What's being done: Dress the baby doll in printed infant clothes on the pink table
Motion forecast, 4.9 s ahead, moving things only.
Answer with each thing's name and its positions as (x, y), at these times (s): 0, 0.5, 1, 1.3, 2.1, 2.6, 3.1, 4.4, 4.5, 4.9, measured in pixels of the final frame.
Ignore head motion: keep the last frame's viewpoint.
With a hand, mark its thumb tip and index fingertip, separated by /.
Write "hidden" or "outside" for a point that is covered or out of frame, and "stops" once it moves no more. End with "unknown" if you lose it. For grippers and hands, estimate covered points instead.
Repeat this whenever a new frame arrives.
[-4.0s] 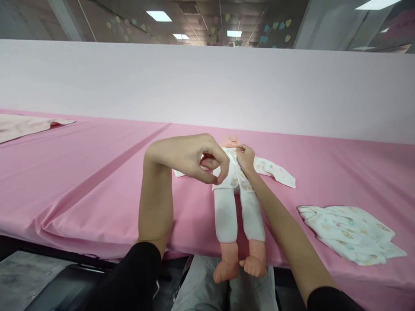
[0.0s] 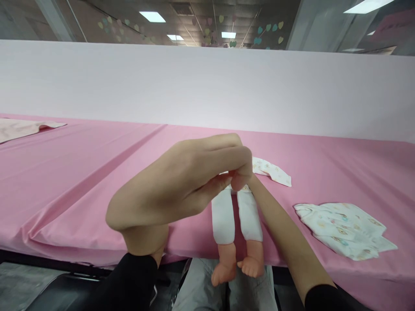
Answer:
left hand: (220, 169)/(228, 192) (225, 158)/(231, 173) (229, 153)/(232, 162) (224, 145)/(228, 150) (224, 151)/(227, 154) (231, 155)/(230, 155) (227, 152)/(227, 157) (232, 151)/(226, 154) (232, 151)/(226, 153) (247, 165)/(238, 171)

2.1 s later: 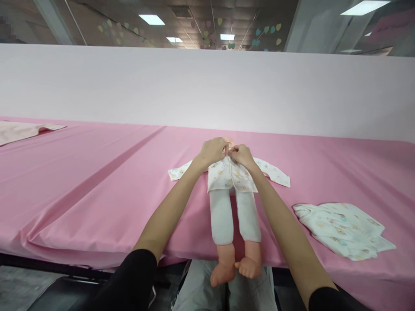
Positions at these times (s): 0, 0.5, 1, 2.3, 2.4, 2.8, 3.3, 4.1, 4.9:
printed baby pants: (343, 229) (343, 229) (343, 229) (343, 229) (343, 229) (343, 229) (325, 196) (224, 144) (252, 141)
left hand: (223, 153)/(225, 155) (230, 156)/(229, 156) (225, 153)/(226, 158) (231, 152)/(225, 155) (230, 152)/(225, 154) (245, 166)/(236, 172) (261, 176)/(261, 169) (224, 128)/(227, 119) (235, 150)/(236, 126)
right hand: (229, 153)/(229, 156) (237, 157)/(231, 151) (227, 151)/(227, 151) (248, 147)/(246, 142) (254, 147)/(252, 142) (308, 211)/(314, 199) (334, 190)/(324, 191) (227, 139)/(227, 129) (260, 116)/(258, 112)

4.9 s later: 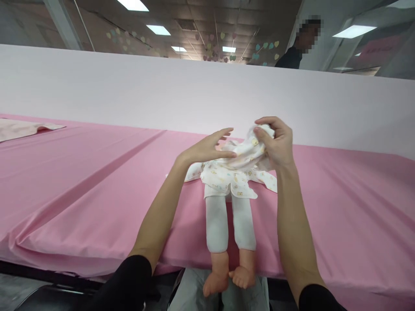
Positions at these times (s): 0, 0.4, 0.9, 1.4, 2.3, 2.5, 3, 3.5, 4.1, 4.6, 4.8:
printed baby shirt: (228, 181) (228, 181) (228, 181) (228, 181) (245, 176) (221, 179) stops
printed baby pants: (248, 152) (224, 150) (224, 164) (206, 160) (197, 190) (197, 191) (202, 191) (201, 190) (218, 171) (258, 126) (241, 172)
left hand: (233, 158)/(235, 135) (225, 139)/(222, 139) (170, 159)/(194, 151) (177, 125)/(189, 115) (209, 135)/(205, 138) (209, 135)/(206, 138) (222, 140)/(218, 143) (223, 135)/(219, 138) (227, 129)/(217, 139) (260, 88)/(250, 87) (254, 122)/(252, 121)
right hand: (257, 127)/(255, 123) (235, 143)/(233, 134) (274, 130)/(266, 141) (264, 129)/(258, 128) (247, 161)/(246, 154) (273, 159)/(274, 152) unknown

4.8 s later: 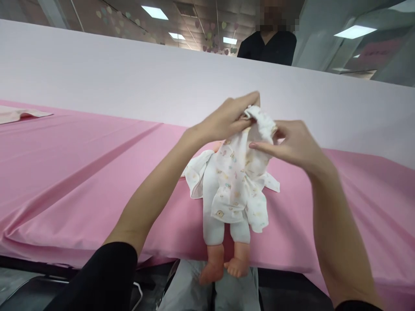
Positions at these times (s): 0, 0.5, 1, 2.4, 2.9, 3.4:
printed baby pants: (243, 171) (234, 184) (233, 190) (235, 192) (235, 196) (227, 185)
left hand: (255, 121)/(252, 119) (241, 160)/(236, 165) (238, 176)/(235, 175) (231, 175)/(237, 173) (220, 178)/(227, 168) (205, 180)/(222, 162)
right hand: (255, 140)/(272, 142) (241, 164)/(236, 161) (237, 172)/(231, 163) (232, 204)/(222, 181) (229, 209)/(223, 195) (223, 188)/(224, 191)

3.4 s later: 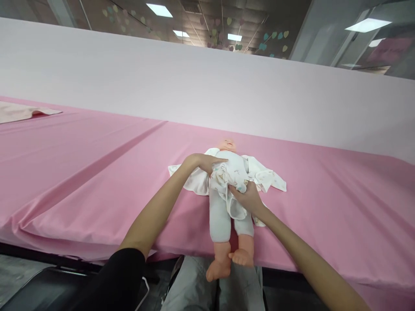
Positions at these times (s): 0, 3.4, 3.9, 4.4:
baby doll: (228, 192) (227, 178) (227, 177) (230, 177)
printed baby pants: (233, 183) (215, 189) stops
right hand: (229, 186)/(230, 189) (212, 170)/(214, 169) (222, 183)/(226, 177) (226, 189)/(227, 178)

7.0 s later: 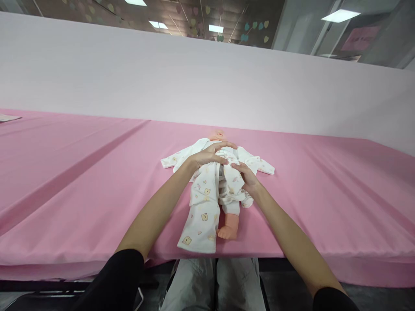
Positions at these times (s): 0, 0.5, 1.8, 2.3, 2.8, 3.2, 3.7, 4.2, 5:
left hand: (229, 163)/(237, 150) (221, 174)/(220, 172) (227, 158)/(231, 154) (228, 165)/(229, 153) (227, 160)/(230, 156) (226, 175)/(227, 170) (228, 162)/(231, 158) (225, 164)/(228, 160) (223, 176)/(230, 161)
right hand: (231, 165)/(228, 165) (224, 172)/(226, 171) (230, 163)/(226, 163) (226, 170)/(225, 164) (225, 174)/(223, 165) (228, 164)/(225, 162) (227, 166)/(227, 160) (222, 170)/(220, 164) (225, 171)/(222, 163)

